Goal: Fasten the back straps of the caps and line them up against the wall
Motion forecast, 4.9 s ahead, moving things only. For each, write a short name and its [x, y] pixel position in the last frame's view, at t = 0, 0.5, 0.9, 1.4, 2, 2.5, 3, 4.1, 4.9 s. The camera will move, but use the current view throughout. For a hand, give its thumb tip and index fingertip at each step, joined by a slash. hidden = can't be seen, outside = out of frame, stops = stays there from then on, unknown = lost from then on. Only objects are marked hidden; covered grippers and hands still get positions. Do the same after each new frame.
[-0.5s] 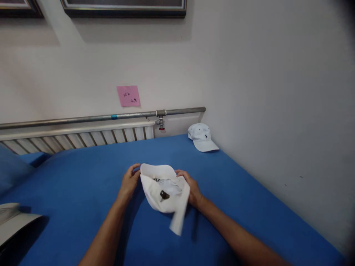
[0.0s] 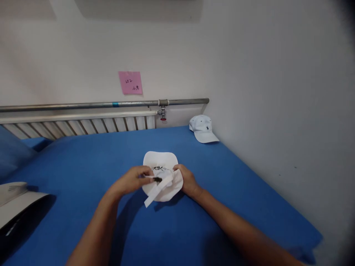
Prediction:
white CK baseball cap: [163, 177] [150, 186] [143, 190] [152, 179] [153, 181] [153, 181] [153, 181] [154, 183] [154, 185]
left hand: [152, 178]/[152, 178] [131, 172]/[131, 173] [119, 166]/[119, 165] [139, 169]/[139, 171] [144, 177]/[144, 177] [142, 179]/[142, 179] [143, 178]/[143, 179] [150, 183]/[149, 179] [147, 184]/[148, 182]
right hand: [172, 178]/[171, 172] [160, 208]/[150, 192] [151, 213]/[151, 213] [163, 184]/[155, 166] [156, 193]/[158, 195] [157, 178]/[157, 178] [157, 179]/[156, 180] [157, 181]/[158, 178] [158, 188]/[156, 183]

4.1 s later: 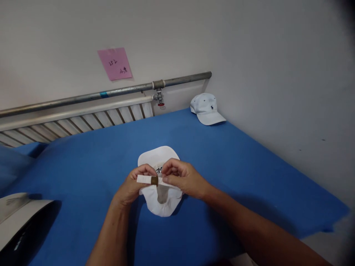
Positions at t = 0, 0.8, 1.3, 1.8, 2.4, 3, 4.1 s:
left hand: [155, 181]/[154, 176] [152, 183]/[152, 179] [148, 168]/[155, 178] [159, 191]/[156, 193] [162, 188]/[157, 194] [148, 170]/[156, 186] [149, 181]/[148, 185]
right hand: [163, 178]/[164, 174] [166, 186]/[162, 181] [161, 191]/[156, 187] [165, 190]/[155, 189] [167, 186]/[158, 184] [160, 188]/[156, 182] [167, 173]/[167, 168]

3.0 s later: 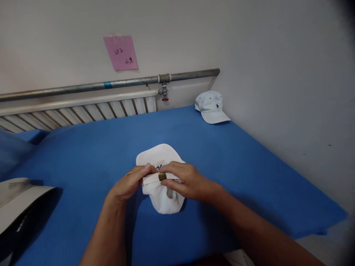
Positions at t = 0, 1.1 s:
left hand: [152, 163]/[158, 180] [152, 175]/[150, 178]
right hand: [163, 182]/[159, 176] [171, 168]/[171, 163]

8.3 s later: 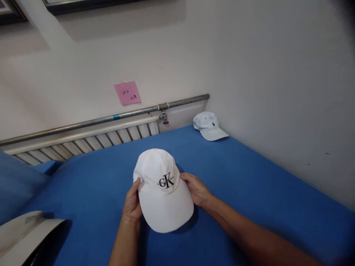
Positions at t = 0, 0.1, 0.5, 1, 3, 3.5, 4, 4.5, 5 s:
white CK baseball cap: [162, 188] [161, 189] [146, 181] [144, 179] hidden [190, 132] [189, 130] [190, 130] [185, 133]
left hand: [141, 179]/[146, 174] [142, 179]/[149, 174] [127, 176]/[132, 166] [124, 177]/[125, 167] [167, 180]/[163, 178] [169, 180]/[165, 177] [171, 181]/[166, 177] [171, 181]/[166, 178] [167, 180]/[165, 176]

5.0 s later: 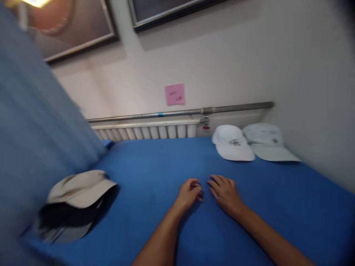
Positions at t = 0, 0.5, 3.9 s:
beige baseball cap: [82, 188] [82, 188] [189, 210]
left hand: [202, 186]/[199, 181] [111, 195]/[105, 191] unknown
right hand: [210, 186]/[204, 182] [199, 197]/[195, 191] [213, 182]/[207, 182]

